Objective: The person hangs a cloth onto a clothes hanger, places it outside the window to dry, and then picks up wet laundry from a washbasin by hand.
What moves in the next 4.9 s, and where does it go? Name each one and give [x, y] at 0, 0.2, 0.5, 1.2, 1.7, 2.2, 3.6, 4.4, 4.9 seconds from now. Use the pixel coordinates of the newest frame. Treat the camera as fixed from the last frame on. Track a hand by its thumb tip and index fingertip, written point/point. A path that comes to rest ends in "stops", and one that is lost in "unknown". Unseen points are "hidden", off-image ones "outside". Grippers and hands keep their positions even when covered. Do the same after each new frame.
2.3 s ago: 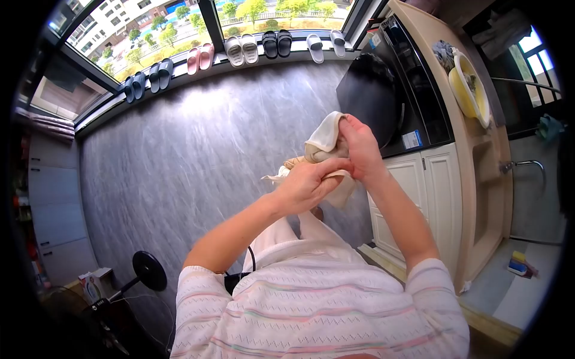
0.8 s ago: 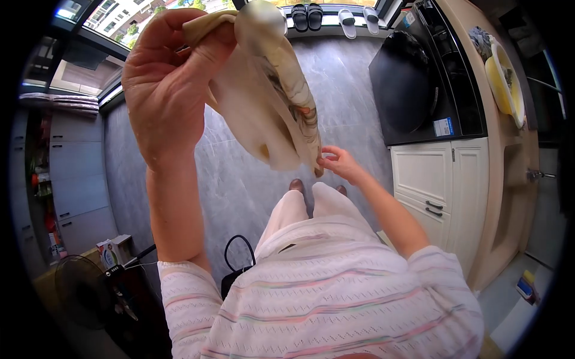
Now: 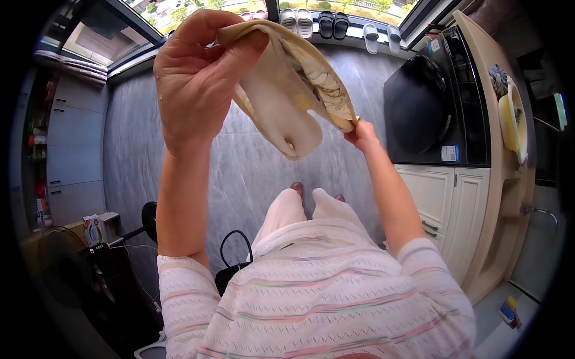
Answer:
cream patterned cloth: [287, 90] [275, 88] [272, 70] [289, 55] [334, 19] outside outside outside outside
bunch of light green hangers: hidden hidden hidden hidden hidden outside [447, 33] [446, 46] [441, 44]
left hand: [254, 40]/[245, 21] [165, 72]/[165, 66] [146, 86]/[148, 81] [177, 50]/[180, 43] [201, 13]/[206, 13] outside outside outside outside
right hand: [352, 118]/[346, 118] [411, 70]/[404, 70] [449, 9]/[439, 12] [438, 23]/[428, 18] [437, 6]/[431, 5] [381, 3]/outside [445, 20]/[446, 22] [459, 46]/[458, 48] [459, 46]/[461, 50]

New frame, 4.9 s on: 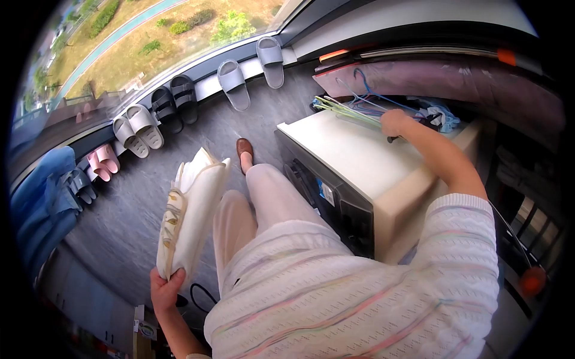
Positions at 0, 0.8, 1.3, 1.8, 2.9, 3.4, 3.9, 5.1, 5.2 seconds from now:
cream patterned cloth: [190, 214] [162, 236] [149, 273] [154, 287] [191, 315] [139, 335] [123, 331] [132, 320] [133, 322]
white clothes hanger: hidden hidden hidden hidden [443, 332] [236, 336] [130, 343] [125, 346] [125, 345]
bunch of light green hangers: [352, 111] [338, 132] [368, 150] [433, 223] [409, 248] stops
left hand: [182, 271]/[180, 259] [169, 278]/[171, 272] [154, 295]/[157, 287] [155, 303]/[156, 293] [167, 324]/[167, 311] [132, 336]/[134, 330] [121, 332]/[118, 328] [126, 291]/[110, 282] [120, 295]/[115, 285]
right hand: [388, 131]/[390, 128] [373, 155]/[378, 151] [411, 222]/[410, 215] [389, 256]/[400, 257] [417, 336]/[425, 328] [242, 351]/[238, 341] [119, 343]/[111, 334] [134, 352]/[130, 347] [138, 351]/[132, 346]

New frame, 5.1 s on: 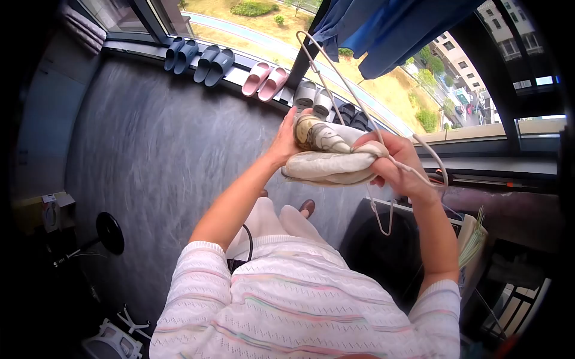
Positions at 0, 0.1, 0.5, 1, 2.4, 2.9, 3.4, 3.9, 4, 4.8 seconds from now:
cream patterned cloth: [331, 154] [325, 158] [319, 147] [382, 180] [350, 197] [344, 190] [364, 175] [366, 177] [376, 184] [353, 151]
white clothes hanger: [364, 139] [361, 139] [339, 141] [329, 168] [381, 139] [376, 168] [423, 165] [409, 164] [398, 170] [387, 151]
left hand: [312, 142]/[306, 116] [306, 132]/[312, 124] [317, 119]/[330, 115] [430, 131]/[442, 113] [371, 126]/[383, 111] [314, 165]/[317, 144] [327, 165]/[328, 155] [342, 163]/[338, 165] [368, 166]/[365, 167] [336, 185]/[336, 177]
right hand: [373, 159]/[360, 150] [371, 167]/[357, 156] [360, 178]/[346, 171] [347, 254]/[320, 227] [381, 155]/[366, 158] [390, 169]/[374, 168] [444, 169]/[430, 165] [426, 169]/[414, 167] [412, 170]/[401, 169] [400, 138]/[389, 135]

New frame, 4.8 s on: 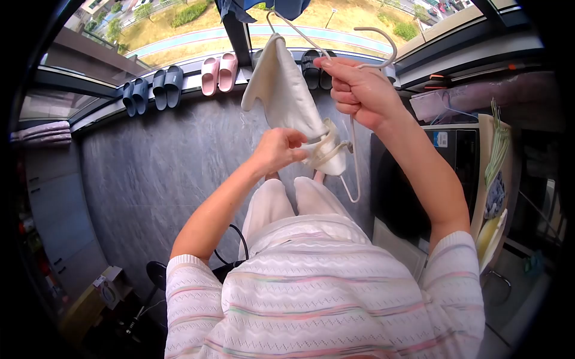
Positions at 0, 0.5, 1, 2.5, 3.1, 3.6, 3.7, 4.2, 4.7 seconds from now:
cream patterned cloth: [292, 103] [308, 110] [288, 116] [282, 120] [316, 117] [316, 118] [317, 115] [320, 120] [324, 142]
white clothes hanger: [322, 85] [334, 82] [315, 79] [317, 104] [357, 83] [357, 85] [356, 82] [356, 96] [358, 128]
left hand: [302, 145]/[299, 137] [324, 160]/[321, 154] [323, 214]/[333, 213] [229, 62]/[224, 60] [305, 168]/[318, 155] [320, 201]/[338, 184] [311, 200]/[330, 183] [286, 109]/[292, 101] [274, 70]/[263, 75]
right hand: [327, 62]/[316, 65] [334, 49]/[331, 53] [313, 41]/[305, 46] [326, 83]/[312, 87] [368, 44]/[361, 46] [372, 47]/[367, 51] [370, 44]/[365, 47] [361, 76]/[352, 77] [376, 119]/[361, 128]

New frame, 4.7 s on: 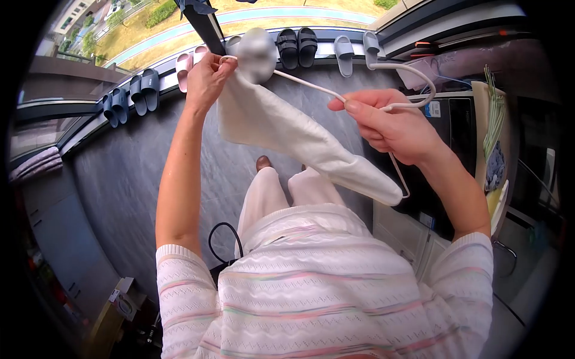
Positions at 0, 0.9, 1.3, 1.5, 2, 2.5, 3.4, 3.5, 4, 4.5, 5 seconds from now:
cream patterned cloth: [296, 133] [296, 108] [305, 106] [308, 105] [298, 108] [289, 101] [283, 96] [283, 100] [284, 100] [284, 102] [291, 97]
white clothes hanger: [334, 112] [321, 75] [333, 67] [339, 68] [330, 72] [315, 73] [309, 76] [307, 76] [306, 70] [308, 66] [313, 69]
left hand: [236, 60]/[227, 67] [326, 181]/[325, 170] [320, 182]/[327, 173] [328, 182]/[335, 177] [313, 183]/[321, 175] [329, 148]/[326, 157] [299, 132]/[300, 126] [301, 153]/[302, 148] [301, 162]/[305, 157] [304, 185]/[308, 181] [297, 152]/[299, 147]
right hand: [349, 103]/[333, 114] [305, 39]/[295, 44] [331, 24]/[340, 33] [337, 23]/[347, 33] [329, 32]/[338, 40] [302, 32]/[313, 41] [295, 31]/[310, 44] [294, 31]/[310, 44] [299, 27]/[313, 38] [298, 26]/[297, 31] [303, 34]/[295, 40]

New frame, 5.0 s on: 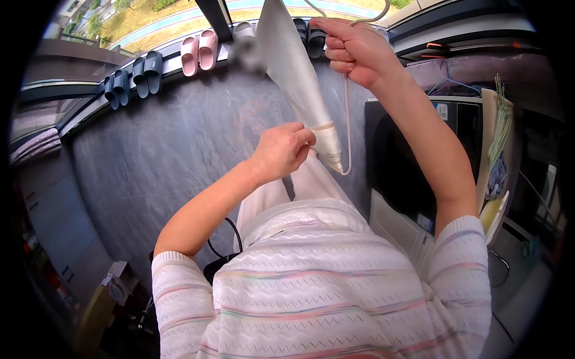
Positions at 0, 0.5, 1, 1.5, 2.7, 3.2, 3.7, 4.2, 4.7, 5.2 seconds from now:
cream patterned cloth: [301, 85] [302, 89] [304, 83] [313, 86] [328, 103] [322, 99] [319, 101] [303, 95] [299, 91] [292, 84]
white clothes hanger: [328, 58] [332, 57] [333, 54] [342, 53] [363, 79] [358, 65] [357, 63] [340, 59] [324, 60] [317, 54]
left hand: [303, 144]/[305, 139] [328, 175]/[329, 169] [326, 173]/[328, 170] [276, 151]/[280, 137] [303, 139]/[309, 127] [304, 180]/[307, 171] [311, 187]/[316, 178] [296, 183]/[311, 174] [308, 157]/[306, 150] [304, 153]/[294, 156]
right hand: [321, 21]/[311, 27] [328, 16]/[341, 27] [324, 9]/[327, 19] outside/[361, 3] [371, 16]/[375, 33] outside/[377, 2] outside/[373, 8] outside/[350, 10] outside/[328, 11] outside/[319, 9]

